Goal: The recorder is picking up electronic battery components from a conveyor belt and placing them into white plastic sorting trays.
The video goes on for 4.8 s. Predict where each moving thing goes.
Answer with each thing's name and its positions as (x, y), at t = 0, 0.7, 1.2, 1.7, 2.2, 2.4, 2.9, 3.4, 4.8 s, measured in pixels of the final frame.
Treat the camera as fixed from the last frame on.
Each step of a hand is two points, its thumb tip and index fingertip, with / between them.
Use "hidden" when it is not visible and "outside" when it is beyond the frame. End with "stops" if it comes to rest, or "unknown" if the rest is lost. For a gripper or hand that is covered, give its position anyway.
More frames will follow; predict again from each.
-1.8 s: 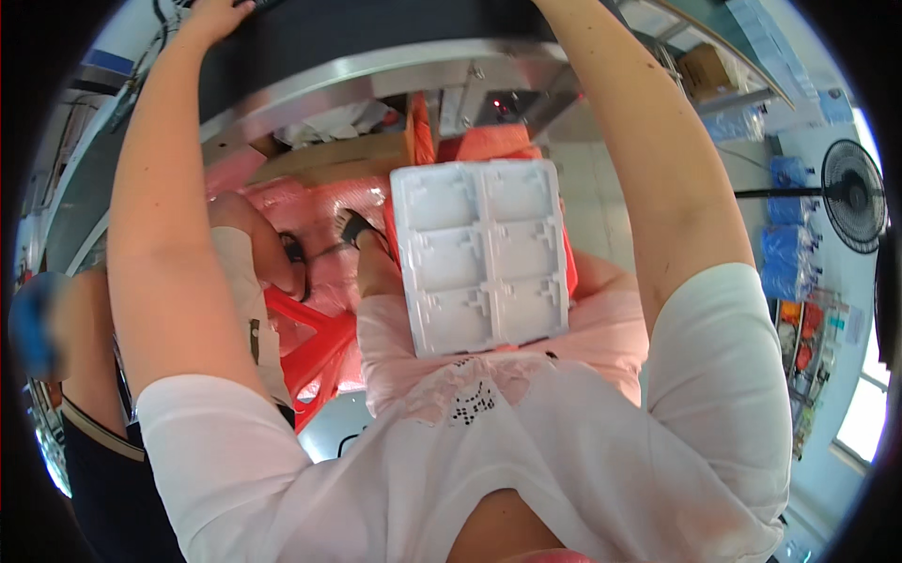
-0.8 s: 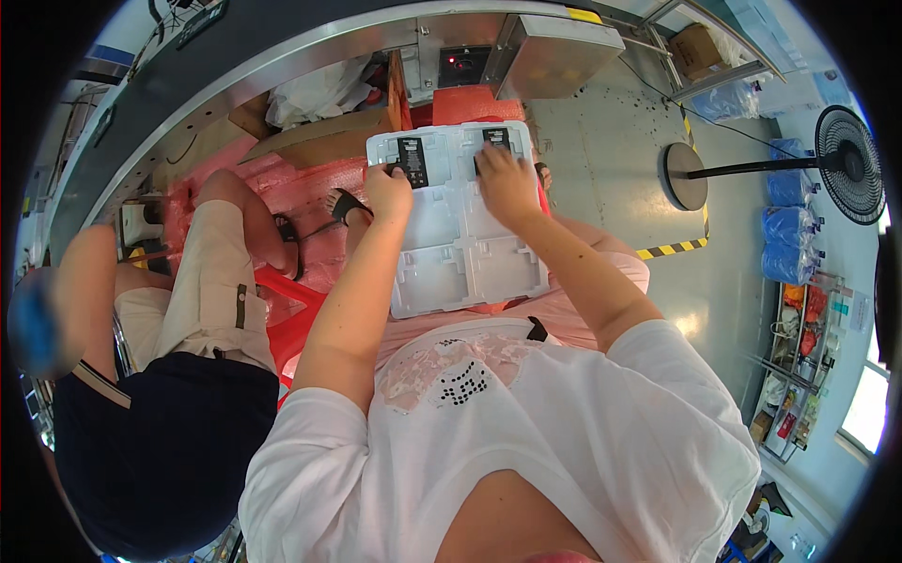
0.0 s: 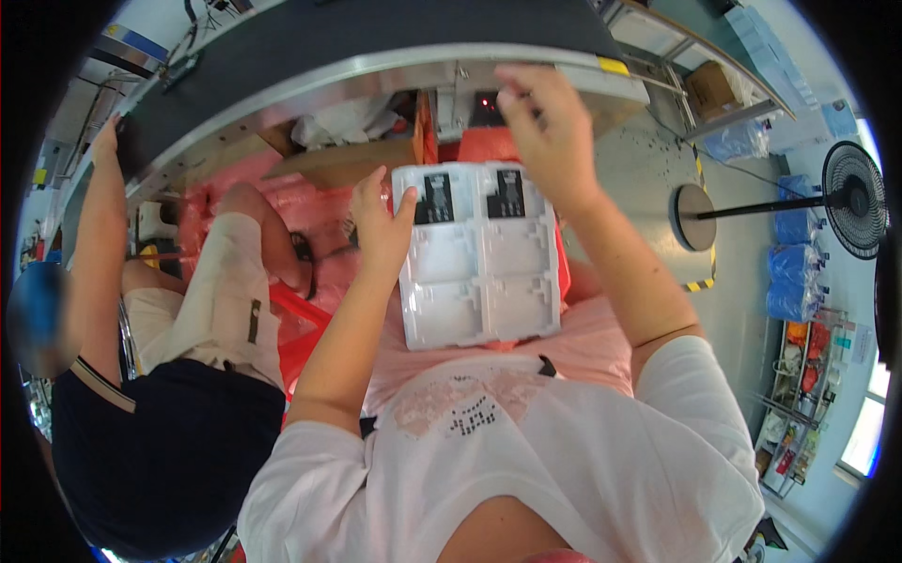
black L-shaped battery: hidden outside (557, 209) (512, 242) (511, 242) (512, 245) stops
black L-shaped battery: (180, 72) (287, 7) (300, 17) (325, 38) (430, 257) (443, 254) stops
black L-shaped battery: hidden hidden hidden hidden hidden hidden outside outside (518, 302)
black L-shaped battery: hidden hidden hidden hidden hidden hidden (216, 42) (216, 42) (459, 322)
left hand: (409, 194)/(381, 176) (265, 20)/outside (373, 0)/outside (307, 32)/(296, 33) (414, 257)/(411, 254) (436, 263)/(415, 247) (424, 257)/(377, 236) outside (434, 313)/(423, 308)
right hand: (509, 105)/(505, 84) outside (550, 194)/(537, 171) (511, 268)/(510, 239) (500, 287)/(504, 260) (502, 292)/(505, 263) (534, 102)/(522, 80) outside (523, 307)/(522, 280)

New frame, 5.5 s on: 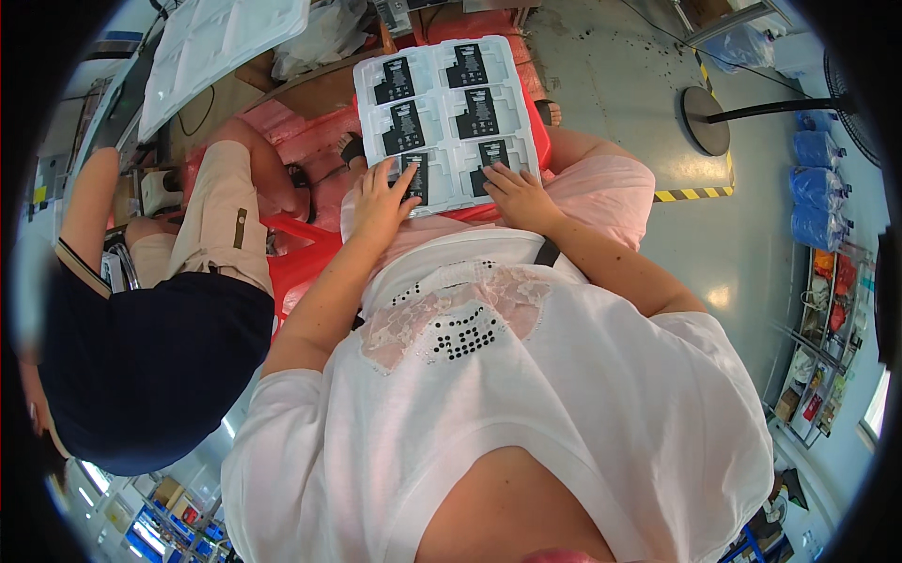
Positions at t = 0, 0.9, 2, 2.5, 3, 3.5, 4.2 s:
black L-shaped battery: (413, 179) (412, 182) (408, 202) hidden hidden hidden hidden
white plastic six-slot tray: (214, 42) (214, 42) (408, 34) (409, 136) (383, 98) (407, 132) (440, 133)
left hand: (418, 201)/(413, 167) (422, 209)/(404, 184) (297, 108)/(324, 92) (303, 164)/(313, 157) (279, 23)/outside (325, 140)/(326, 146) (382, 148)/(375, 148)
right hand: (500, 202)/(488, 182) (508, 112)/(508, 96) (436, 196)/(424, 157) (510, 122)/(488, 127) outside outside outside

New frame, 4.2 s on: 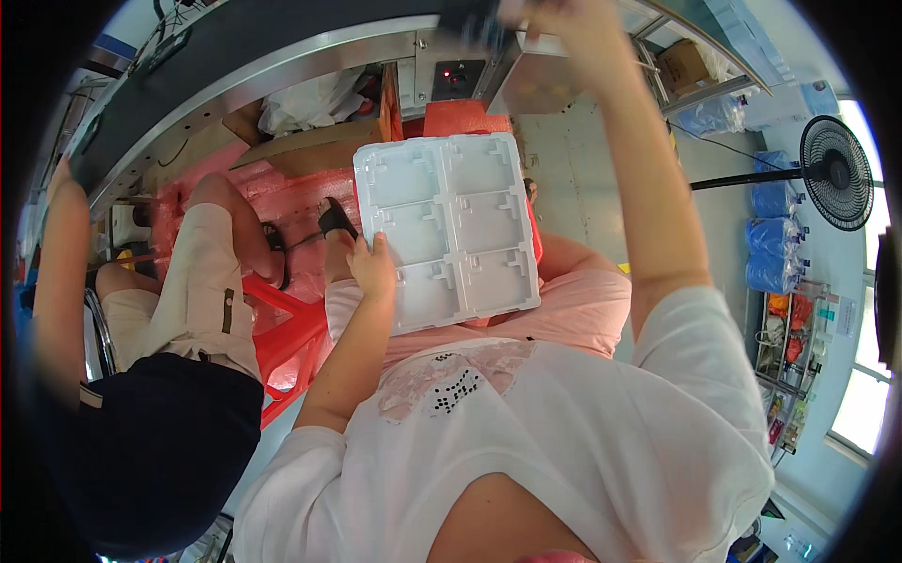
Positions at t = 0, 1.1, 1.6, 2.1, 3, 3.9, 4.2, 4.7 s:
black L-shaped battery: (472, 25) (481, 171) stops
black L-shaped battery: hidden outside (500, 176) (486, 221) stops
black L-shaped battery: (169, 49) outside hidden hidden (412, 173) stops
black L-shaped battery: hidden hidden hidden hidden hidden outside (529, 16) (500, 285)
left hand: (383, 233)/(373, 230) outside outside outside (417, 171)/(376, 134) (375, 37)/(377, 25) outside outside
right hand: (514, 15)/outside outside (528, 164)/(519, 131) (489, 261)/(486, 235) (490, 241)/(490, 210) outside outside (508, 283)/(510, 261)

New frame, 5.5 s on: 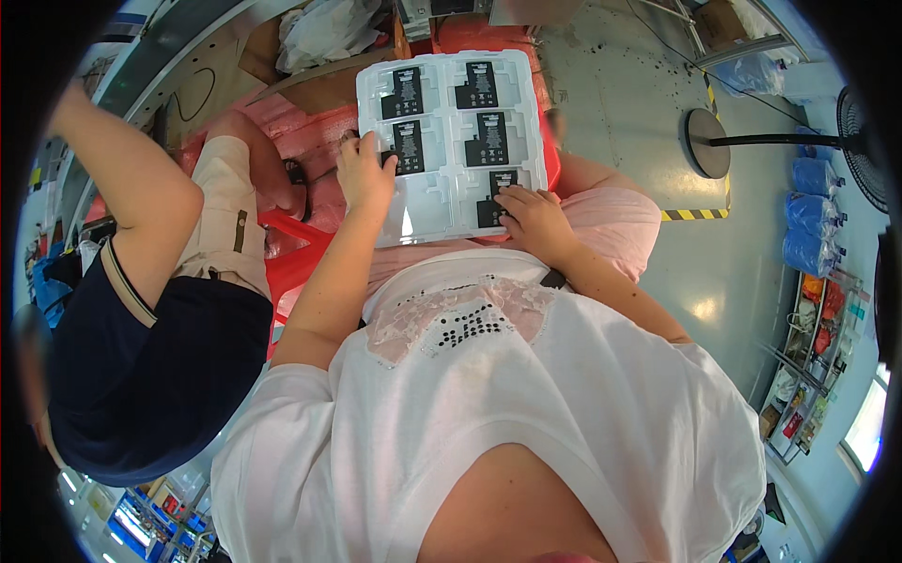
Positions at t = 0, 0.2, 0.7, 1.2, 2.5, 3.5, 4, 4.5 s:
left hand: (390, 160)/(372, 135) (398, 157)/(378, 134) (482, 220)/(491, 179) (482, 224)/(477, 169) (429, 143)/(418, 106) (386, 186)/(362, 171) (383, 194)/(385, 197) (407, 208)/(392, 190)
right hand: (505, 222)/(501, 197) (499, 163)/(507, 154) (493, 141)/(509, 139) (511, 202)/(497, 181) (488, 133)/(489, 102) outside (424, 196)/(418, 190) (443, 193)/(436, 171)

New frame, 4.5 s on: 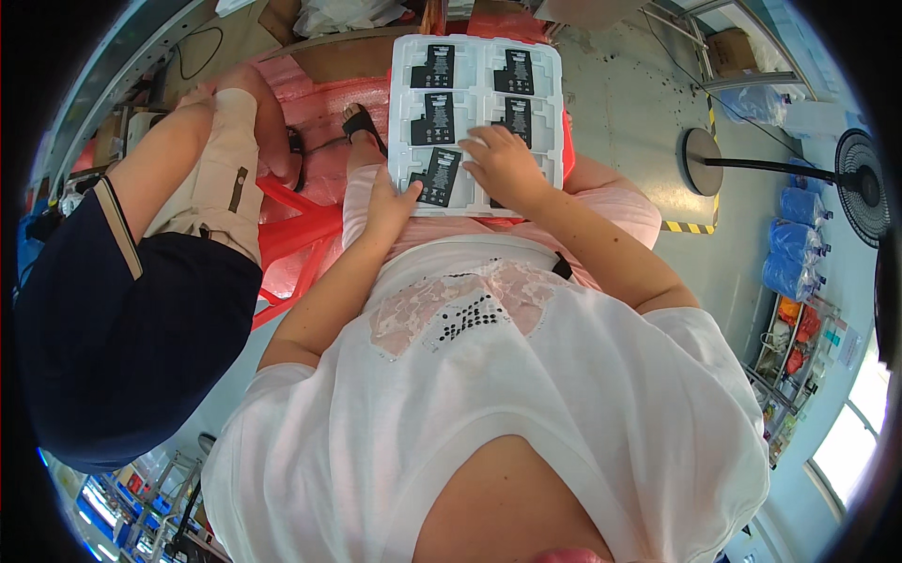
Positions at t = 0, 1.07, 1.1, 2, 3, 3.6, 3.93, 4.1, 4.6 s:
white plastic six-slot tray: (237, 4) outside outside outside (476, 128) stops
left hand: (421, 183)/(407, 163) (422, 179)/(396, 171) (420, 176)/(395, 168) (217, 136)/(198, 145) (396, 140)/(383, 154) (401, 127)/(389, 139) (405, 140)/(389, 153) (395, 138)/(380, 140) unknown
right hand: (465, 171)/(462, 148) (668, 1)/(652, 8) (665, 7)/(646, 10) (633, 96)/(617, 77) (545, 111)/(562, 99) (546, 106)/(556, 115) (547, 130)/(560, 124) (546, 122)/(562, 112) outside

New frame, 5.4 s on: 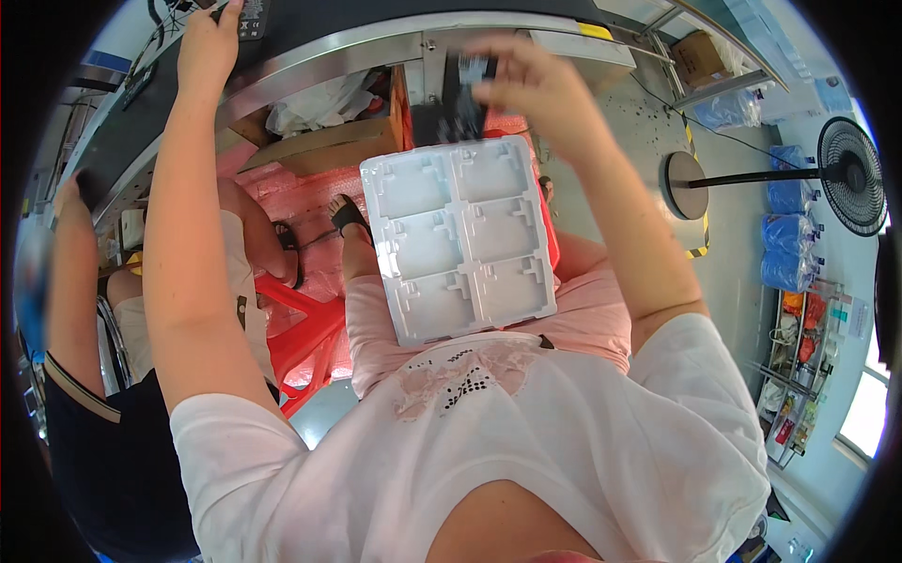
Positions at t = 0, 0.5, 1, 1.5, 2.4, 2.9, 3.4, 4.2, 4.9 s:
black L-shaped battery: (458, 101) (485, 170) stops
black L-shaped battery: (248, 17) (403, 173) (416, 184) stops
black L-shaped battery: hidden hidden hidden hidden outside (482, 99) (509, 228) (495, 227) (497, 235)
black L-shaped battery: hidden hidden hidden hidden (195, 27) hidden hidden (414, 237) (417, 237)
left hand: (244, 1)/(219, 22) (367, 167)/(376, 180) (402, 188)/(387, 180) (414, 201)/(385, 186) (303, 67)/(289, 49) outside outside (400, 243)/(380, 229) (410, 249)/(363, 226)
right hand: (476, 88)/(471, 58) (488, 182)/(490, 148) (484, 211)/(479, 182) unknown

